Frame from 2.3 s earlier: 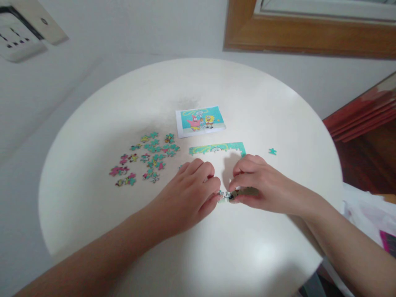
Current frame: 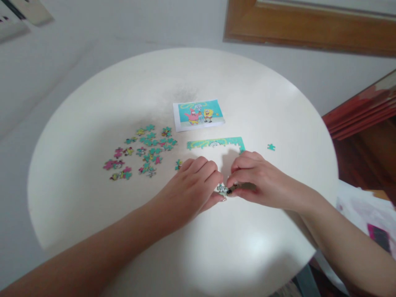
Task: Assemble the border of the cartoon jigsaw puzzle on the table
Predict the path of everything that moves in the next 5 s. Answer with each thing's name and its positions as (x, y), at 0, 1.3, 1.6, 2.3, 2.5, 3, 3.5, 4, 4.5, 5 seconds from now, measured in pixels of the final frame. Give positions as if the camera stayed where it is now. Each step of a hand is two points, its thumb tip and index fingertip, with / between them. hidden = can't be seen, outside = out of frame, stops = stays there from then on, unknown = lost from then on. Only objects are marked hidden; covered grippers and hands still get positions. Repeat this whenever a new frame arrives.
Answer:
yellow and green edge piece: hidden hidden hidden (189, 180) (189, 180) (189, 180) (189, 180) (179, 181) stops
pink and yellow edge piece: hidden hidden hidden (198, 178) (197, 179) (188, 174) (176, 169) stops
right hand: (231, 192)/(228, 190) (246, 184)/(241, 189) (242, 189)/(237, 196) (238, 188)/(235, 194) (238, 187)/(234, 191) (237, 185)/(231, 190) (243, 181)/(235, 184) (246, 176)/(238, 180) stops

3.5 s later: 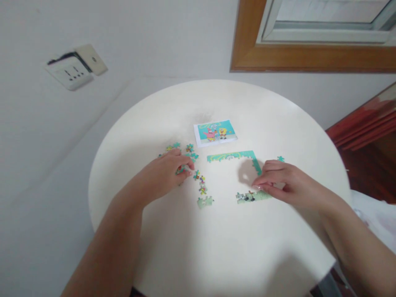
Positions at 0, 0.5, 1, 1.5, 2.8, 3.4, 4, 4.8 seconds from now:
yellow and green edge piece: (203, 190) (203, 188) (202, 187) (202, 187) (202, 187) (202, 187) (202, 186) (220, 190)
left hand: (190, 170)/(192, 172) (200, 188)/(203, 182) (196, 184)/(202, 183) (187, 180)/(190, 176) (191, 176)/(190, 173) (186, 177)/(190, 173) (194, 184)/(193, 181) (213, 191)/(218, 191)

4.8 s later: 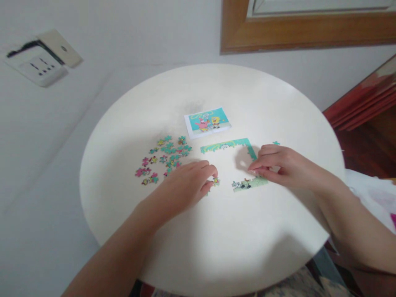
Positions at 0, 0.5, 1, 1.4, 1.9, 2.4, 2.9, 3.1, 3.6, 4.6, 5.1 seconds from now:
yellow and green edge piece: (215, 181) (217, 183) (221, 187) (224, 187) (227, 187) (226, 186) (227, 186) (228, 186) (229, 186) (230, 186) (234, 185)
left hand: (208, 182)/(213, 182) (211, 187)/(211, 180) (218, 190)/(219, 187) (221, 190)/(221, 187) (225, 190)/(225, 187) (224, 190)/(226, 187) (222, 190)/(222, 186) (223, 189)/(222, 188) (225, 190)/(225, 188) (226, 190)/(227, 186) (225, 186)/(226, 182)
right hand: (256, 172)/(250, 175) (255, 172)/(249, 175) (253, 174)/(247, 177) (238, 189)/(233, 186) (241, 188)/(237, 188) (240, 189)/(237, 189) (240, 191)/(237, 189) (239, 191)/(236, 189) (240, 190)/(237, 189) (240, 190)/(237, 192) (245, 185)/(238, 183)

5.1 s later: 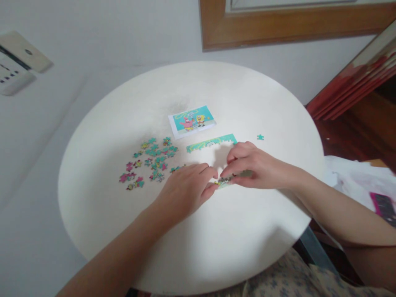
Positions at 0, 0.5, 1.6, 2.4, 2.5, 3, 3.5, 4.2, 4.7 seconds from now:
pink and yellow edge piece: (185, 168) (185, 168) (185, 168) (188, 170) (190, 171) (206, 182) (208, 186) stops
left hand: (212, 183)/(214, 179) (175, 176)/(180, 177) (167, 171)/(171, 167) (184, 173)/(186, 172) (186, 174)/(188, 172) (202, 186)/(203, 183) (201, 191)/(203, 184) (206, 191)/(204, 189) (207, 190)/(206, 188)
right hand: (230, 181)/(224, 180) (236, 159)/(228, 160) (236, 159)/(228, 162) (236, 160)/(228, 162) (237, 161)/(228, 162) (236, 161)/(228, 162) (236, 161)/(228, 164) stops

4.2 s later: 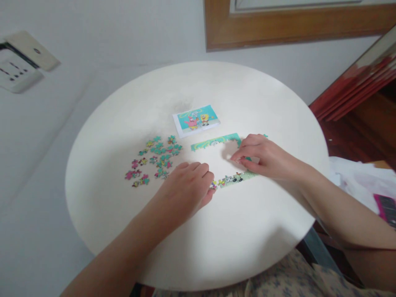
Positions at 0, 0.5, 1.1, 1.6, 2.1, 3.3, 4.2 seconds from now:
left hand: (210, 188)/(208, 187) (211, 188)/(210, 186) (211, 188)/(211, 184) (212, 182)/(210, 182) (212, 179)/(211, 180) (208, 186)/(212, 182) (184, 163)/(187, 160)
right hand: (240, 160)/(233, 163) (240, 161)/(233, 164) (230, 191)/(224, 192) (230, 192)/(222, 192) (237, 174)/(220, 178) (262, 172)/(260, 171) (260, 172)/(258, 171)

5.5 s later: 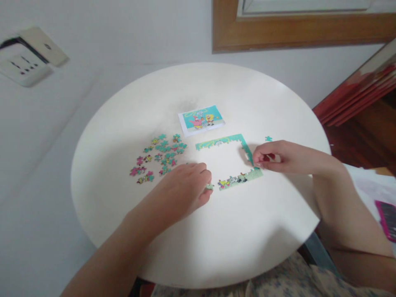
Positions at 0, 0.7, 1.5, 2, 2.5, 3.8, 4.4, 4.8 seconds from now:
pale green edge piece: (209, 186) (215, 187) stops
pale green corner piece: hidden hidden hidden hidden hidden (193, 191) (203, 189) (204, 192)
left hand: (204, 189)/(204, 188) (211, 190)/(209, 189) (211, 191)/(212, 188) (213, 186)/(210, 186) (213, 183)/(209, 187) (188, 194)/(185, 188) (197, 190)/(199, 194) (196, 194)/(203, 189)
right hand: (259, 167)/(258, 169) (255, 172)/(246, 176) (237, 189)/(225, 190) stops

